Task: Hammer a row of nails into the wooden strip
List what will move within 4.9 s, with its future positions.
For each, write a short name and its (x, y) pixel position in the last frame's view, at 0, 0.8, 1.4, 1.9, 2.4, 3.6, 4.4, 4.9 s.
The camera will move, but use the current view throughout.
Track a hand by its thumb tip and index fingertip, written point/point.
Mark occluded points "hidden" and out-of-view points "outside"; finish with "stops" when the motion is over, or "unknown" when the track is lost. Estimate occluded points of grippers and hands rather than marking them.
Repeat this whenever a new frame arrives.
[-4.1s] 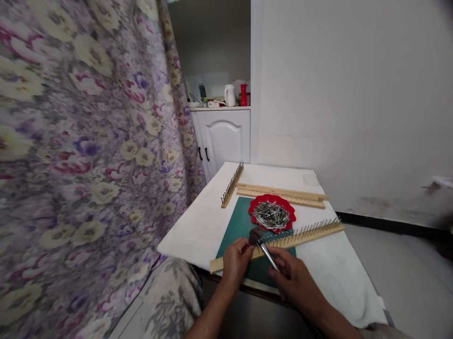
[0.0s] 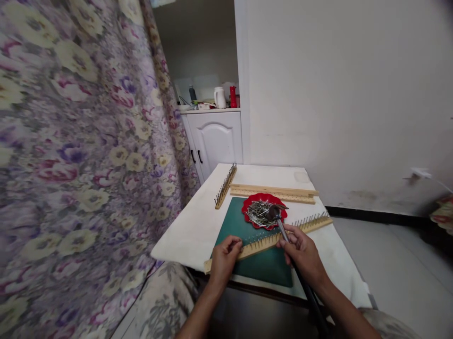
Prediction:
claw hammer: (290, 247) (288, 250) (273, 268) (272, 270) (271, 270) (290, 239) (291, 239) (285, 247)
metal nail: hidden hidden hidden hidden hidden hidden (253, 207) (262, 239)
left hand: (241, 243)/(242, 245) (246, 248)/(248, 250) (247, 249)/(248, 255) (246, 249)/(246, 257) (246, 250)/(246, 257) (259, 217)/(255, 220) (255, 204)/(253, 205) (262, 237)/(260, 238)
right hand: (281, 238)/(280, 226) (279, 241)/(277, 229) (267, 267)/(260, 251) (266, 271)/(257, 253) (266, 274)/(256, 255) (284, 233)/(283, 224) (280, 232)/(283, 220) (275, 239)/(278, 225)

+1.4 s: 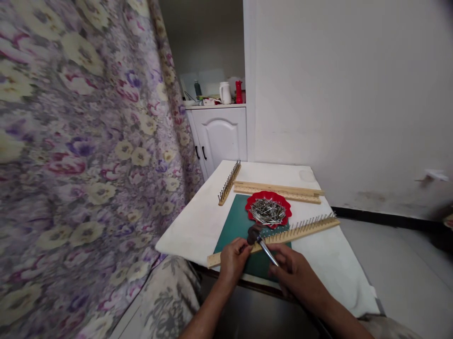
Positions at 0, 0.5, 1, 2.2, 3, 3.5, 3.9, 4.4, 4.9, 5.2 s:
claw hammer: (277, 266) (276, 269) (275, 269) (295, 238) (296, 238) (290, 247) (280, 257) (283, 252) stops
metal nail: hidden hidden hidden hidden (258, 204) (266, 237) (263, 254) (240, 243) (246, 242) (246, 243)
left hand: (250, 246)/(251, 252) (249, 246)/(249, 254) (249, 247)/(249, 254) (263, 215)/(258, 218) (259, 201)/(257, 203) (266, 235)/(264, 236) (264, 260)/(268, 265) (239, 244)/(239, 247) (243, 242)/(245, 245) (243, 244)/(245, 246)
right hand: (271, 266)/(264, 249) (270, 270)/(261, 251) (269, 272)/(259, 253) (289, 232)/(288, 223) (285, 231)/(288, 219) (280, 238)/(283, 224) (272, 253)/(270, 232) (274, 247)/(274, 229) (272, 249)/(271, 232) (272, 250)/(270, 233)

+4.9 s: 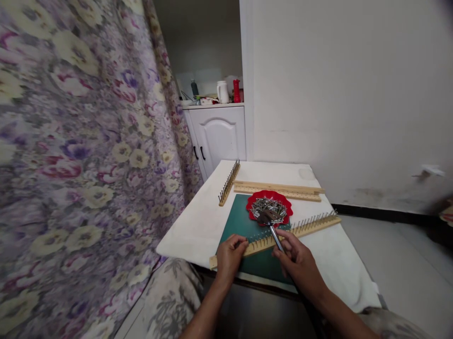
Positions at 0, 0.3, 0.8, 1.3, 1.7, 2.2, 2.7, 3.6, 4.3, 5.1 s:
claw hammer: (283, 251) (283, 252) (274, 264) (271, 263) (270, 264) (270, 263) (283, 254) (312, 242) (306, 234) (302, 237)
left hand: (246, 242)/(248, 245) (246, 244)/(247, 246) (246, 244)/(247, 248) (246, 244)/(247, 249) (246, 244)/(246, 251) (247, 244)/(246, 250) (247, 245)/(248, 245) (241, 262)/(242, 246) (255, 207)/(256, 208) (257, 211)/(258, 214)
right hand: (275, 248)/(274, 232) (275, 249)/(273, 233) (267, 262)/(262, 246) (266, 263)/(260, 246) (265, 265)/(256, 247) (265, 265)/(257, 249) (275, 251)/(272, 236) (304, 231)/(301, 218) (300, 226)/(298, 215) (291, 230)/(293, 215)

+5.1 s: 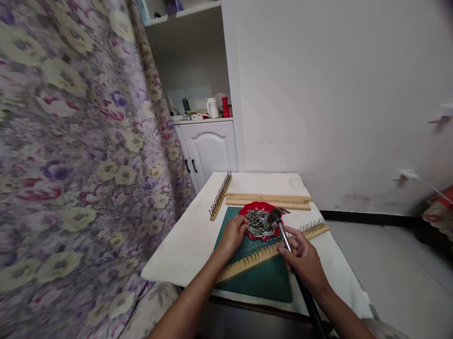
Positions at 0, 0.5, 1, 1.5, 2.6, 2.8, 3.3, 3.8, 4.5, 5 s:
claw hammer: (290, 251) (286, 263) (285, 263) (283, 264) (266, 290) (266, 288) (270, 283) (266, 290) (277, 271) (292, 253)
metal nail: (248, 222) (229, 266) (239, 262) (240, 263) (240, 264) (240, 263) (240, 264) (240, 264) (241, 264) hidden
left hand: (247, 226)/(249, 228) (230, 263)/(228, 267) (237, 264)/(239, 267) (238, 265)/(241, 268) (239, 266)/(239, 274) (239, 266)/(238, 275) (239, 267)/(241, 271) (238, 267)/(237, 276) (237, 269)/(241, 269) (244, 231)/(248, 232)
right hand: (279, 245)/(282, 228) (275, 253)/(276, 236) (274, 256)/(275, 238) (273, 257)/(272, 239) (259, 291)/(250, 270) (260, 290)/(250, 268) (262, 284)/(256, 263) (258, 290)/(250, 270) (269, 267)/(266, 250) (285, 245)/(283, 231)

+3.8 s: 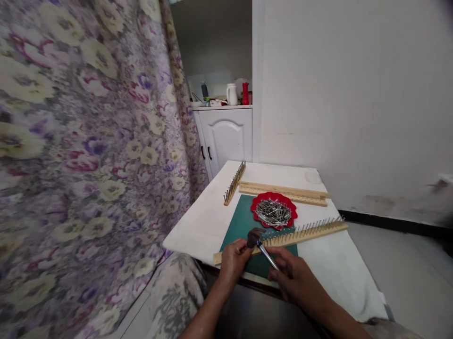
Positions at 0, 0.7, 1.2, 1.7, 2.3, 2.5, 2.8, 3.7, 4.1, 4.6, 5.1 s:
claw hammer: (278, 270) (291, 256) (308, 241) (307, 240) (306, 240) (306, 239) (305, 240) (296, 250) (296, 250) (294, 251) (287, 256)
metal nail: hidden hidden hidden hidden hidden (265, 207) (275, 228) (269, 247) (245, 242) stops
left hand: (250, 248)/(248, 256) (249, 250)/(252, 250) (257, 216)/(261, 217) (266, 210)/(265, 214) (264, 210)/(264, 213) (265, 210)/(265, 213) (275, 230)/(274, 235) (267, 251)/(268, 254) (244, 243)/(244, 245) stops
right hand: (271, 269)/(264, 251) (283, 250)/(280, 235) (301, 233)/(299, 220) (300, 232)/(298, 221) (298, 230)/(297, 220) (296, 231)/(298, 218) (296, 231)/(299, 217) (289, 245)/(288, 226) (288, 244)/(288, 226) (285, 245)/(286, 227) (279, 251)/(277, 234)

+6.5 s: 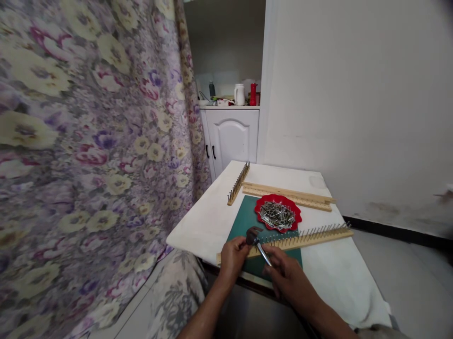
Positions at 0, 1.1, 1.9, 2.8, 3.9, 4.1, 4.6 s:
claw hammer: (273, 268) (275, 267) (308, 247) (313, 242) (307, 251) (306, 252) (302, 255)
left hand: (250, 245)/(251, 249) (249, 245)/(249, 249) (247, 233)/(251, 232) (269, 211)/(271, 213) (250, 248)/(252, 250) stops
right hand: (268, 267)/(261, 249) (269, 264)/(264, 247) (302, 240)/(299, 226) (308, 234)/(304, 222) (299, 241)/(297, 228) (298, 242)/(296, 229) (294, 246)/(292, 232)

